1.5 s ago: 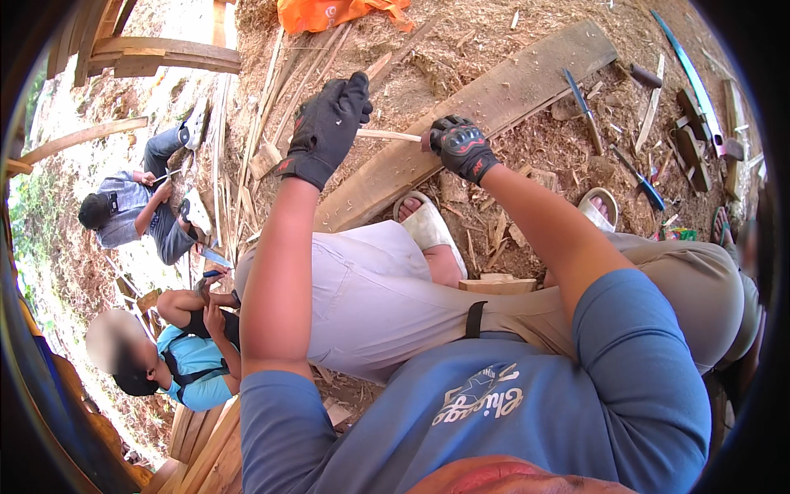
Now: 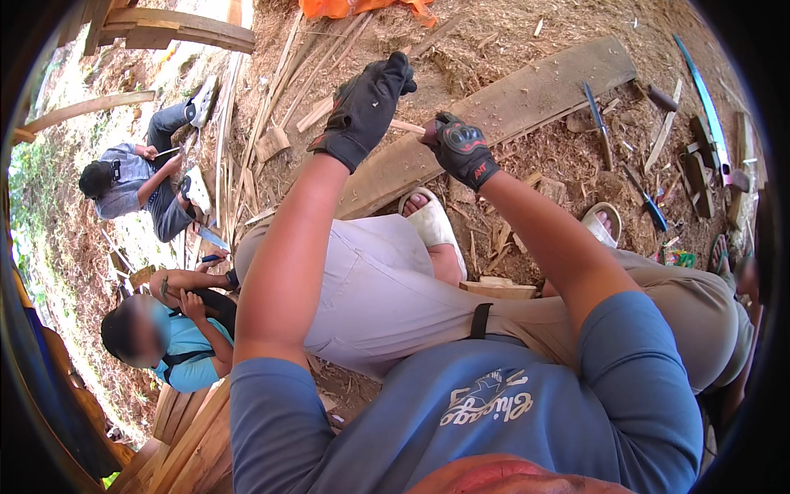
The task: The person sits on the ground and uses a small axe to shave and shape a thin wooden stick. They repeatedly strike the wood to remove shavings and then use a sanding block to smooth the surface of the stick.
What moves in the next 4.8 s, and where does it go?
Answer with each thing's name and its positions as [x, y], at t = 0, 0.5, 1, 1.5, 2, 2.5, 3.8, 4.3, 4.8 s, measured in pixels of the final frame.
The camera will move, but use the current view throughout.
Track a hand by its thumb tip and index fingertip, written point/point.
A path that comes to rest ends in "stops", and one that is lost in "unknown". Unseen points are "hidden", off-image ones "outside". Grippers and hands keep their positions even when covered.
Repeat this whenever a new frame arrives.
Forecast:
thin wooden stick: [409, 127] [412, 129] [414, 131] hidden hidden hidden [409, 129] [402, 130] outside
brown sandpaper piece: [430, 132] [395, 123] [438, 137] [384, 117] hidden hidden [428, 135] [407, 135] [443, 48]
left hand: [401, 60]/[405, 75] [398, 55]/[402, 74] [394, 57]/[410, 76] [378, 52]/[396, 73] [359, 58]/[390, 75] [369, 56]/[396, 76] [396, 57]/[407, 75] [401, 60]/[412, 80] outside/[387, 11]
right hand: [429, 143]/[431, 140] [396, 125]/[395, 117] [443, 146]/[437, 137] [385, 142]/[379, 116] [370, 144]/[371, 109] [369, 133]/[365, 113] [426, 143]/[428, 136] [409, 139]/[408, 130] [445, 18]/[443, 39]

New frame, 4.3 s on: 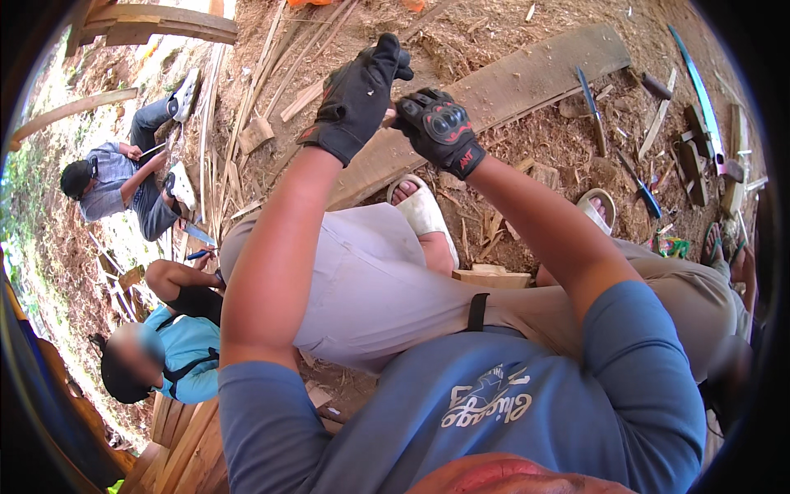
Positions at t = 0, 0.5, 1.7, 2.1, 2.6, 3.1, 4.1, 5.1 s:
thin wooden stick: [390, 115] outside [597, 17] outside outside outside outside outside
brown sandpaper piece: [395, 120] [434, 29] outside [597, 5] outside outside outside outside
left hand: [389, 41]/[400, 63] outside [543, 108]/[528, 102] [527, 52]/[537, 79] [535, 71]/[545, 100] [522, 83]/[539, 98] [506, 60]/[508, 77] [514, 89]/[539, 96]
right hand: [397, 124]/[396, 115] outside/[434, 20] outside outside outside [618, 34]/[625, 12] [672, 13]/outside [653, 5]/outside

